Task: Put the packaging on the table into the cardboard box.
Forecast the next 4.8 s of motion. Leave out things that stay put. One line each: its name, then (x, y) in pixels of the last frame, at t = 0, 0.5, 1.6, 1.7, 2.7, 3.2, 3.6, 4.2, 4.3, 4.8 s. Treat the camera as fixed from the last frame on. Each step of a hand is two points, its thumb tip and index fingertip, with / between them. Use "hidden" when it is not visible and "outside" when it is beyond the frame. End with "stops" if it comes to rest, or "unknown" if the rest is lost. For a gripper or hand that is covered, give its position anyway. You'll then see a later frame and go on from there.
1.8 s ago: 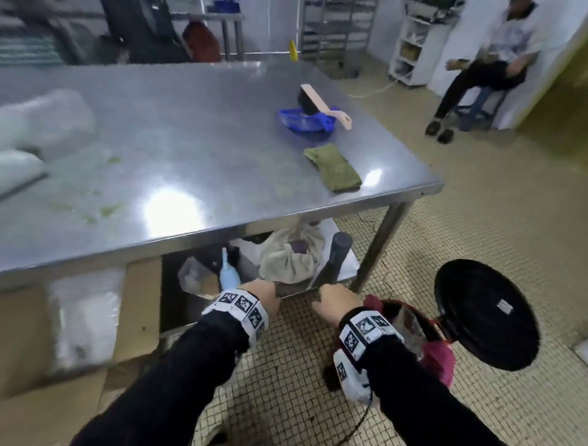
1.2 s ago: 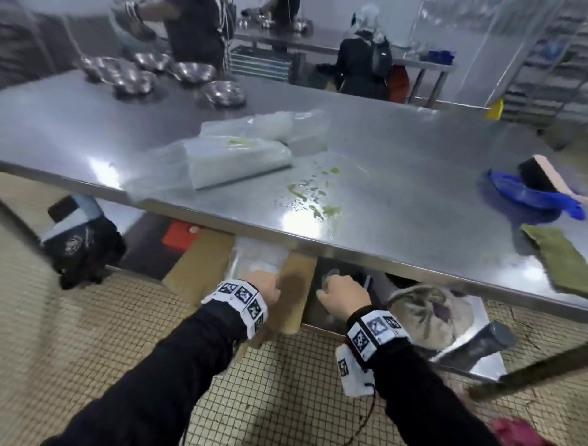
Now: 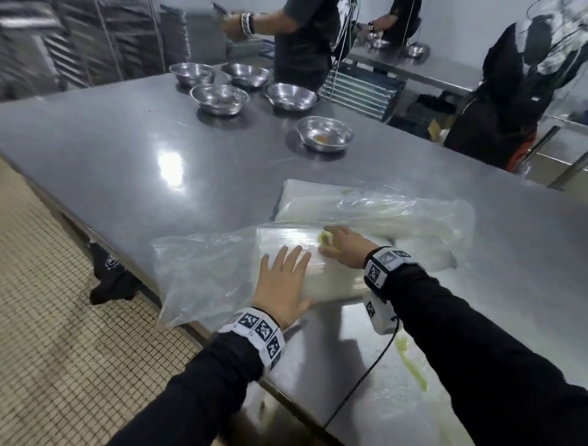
plastic packaging pack with yellow label: (311, 263) (294, 271) (261, 338) (263, 335) (321, 231) (321, 240) (323, 243) (333, 246) (333, 256) (277, 414)
left hand: (313, 296)/(307, 248) (262, 278)/(275, 240) (231, 291)/(237, 270) (233, 289)/(238, 274) (306, 106)/(310, 139) (304, 113)/(294, 105) (314, 154)/(329, 134) (296, 232)/(266, 146) (290, 241)/(268, 165) (233, 434)/(224, 322)
right hand: (318, 249)/(326, 231) (299, 253)/(318, 241) (254, 294)/(279, 295) (230, 291)/(249, 309) (343, 163)/(419, 123) (302, 190)/(339, 152) (330, 198)/(351, 154) (316, 235)/(387, 195) (314, 248)/(370, 209) (273, 437)/outside

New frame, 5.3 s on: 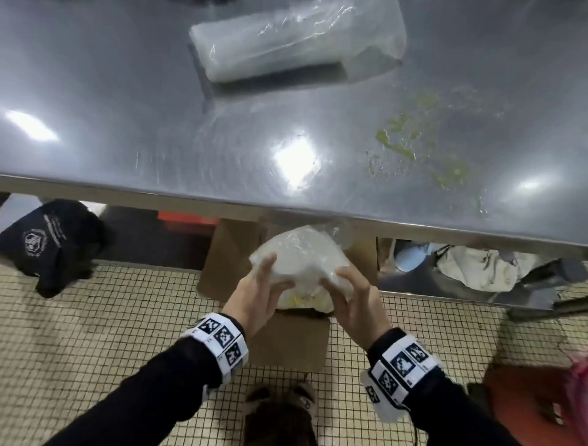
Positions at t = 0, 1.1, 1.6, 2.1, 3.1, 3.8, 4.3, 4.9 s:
plastic packaging pack with yellow label: (301, 267) (291, 267) (283, 273) stops
plastic packaging pack with blue-green label: (294, 39) (294, 39) (294, 39) (294, 39) (269, 51) (233, 92) (220, 129) (215, 69)
left hand: (294, 282)/(276, 240) (273, 287)/(267, 285) (272, 175)/(263, 182) (228, 57)/(231, 72) (234, 35)/(236, 24) (210, 92)/(197, 68) (191, 126)/(177, 102) (199, 2)/outside
right hand: (325, 284)/(336, 261) (302, 288)/(301, 284) (306, 172)/(312, 184) (281, 96)/(286, 100) (246, 30)/(292, 24) (223, 91)/(254, 61) (223, 113)/(255, 80) (199, 5)/outside

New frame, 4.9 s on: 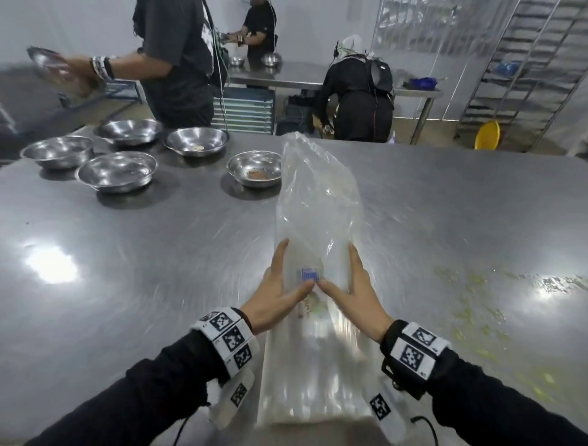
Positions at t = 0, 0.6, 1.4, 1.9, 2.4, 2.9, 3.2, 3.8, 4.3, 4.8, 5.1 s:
plastic packaging pack with blue-green label: (314, 308) (326, 260) (325, 278) (330, 275) (328, 261) (345, 282) (406, 373) outside outside outside outside
left hand: (318, 279)/(287, 234) (343, 150)/(317, 144) (310, 167)/(292, 162) (353, 202)/(333, 182) (315, 201)/(297, 162) (332, 260)/(309, 175) (382, 326)/(371, 248) outside outside outside outside
right hand: (313, 275)/(343, 236) (383, 160)/(412, 131) (323, 236)/(331, 195) (360, 234)/(340, 182) (367, 216)/(402, 166) (372, 271)/(412, 208) (438, 342)/(482, 279) outside outside outside outside

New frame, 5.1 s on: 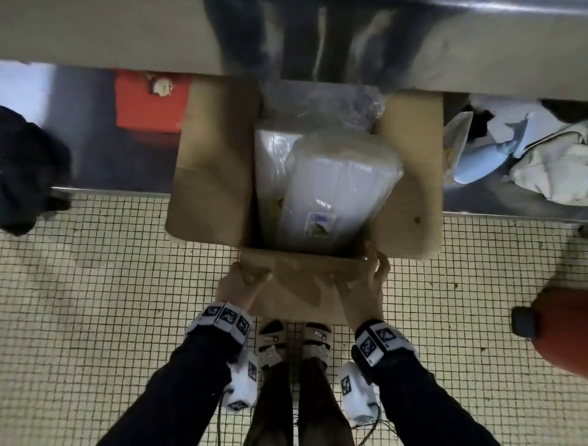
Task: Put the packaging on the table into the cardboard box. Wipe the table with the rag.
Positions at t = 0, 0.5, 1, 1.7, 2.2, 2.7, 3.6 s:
open cardboard box: (303, 198) (284, 181) (296, 182) (308, 126) (308, 129) (312, 152) (312, 152)
left hand: (272, 274)/(245, 269) (246, 219)/(240, 235) (283, 254)/(258, 219) (291, 177)/(268, 136) (280, 186)/(264, 163) (299, 216)/(287, 216) unknown
right hand: (328, 280)/(365, 243) (348, 232)/(363, 225) (313, 255)/(345, 222) (322, 177)/(349, 140) (342, 200)/(347, 171) (399, 217)/(397, 217) unknown

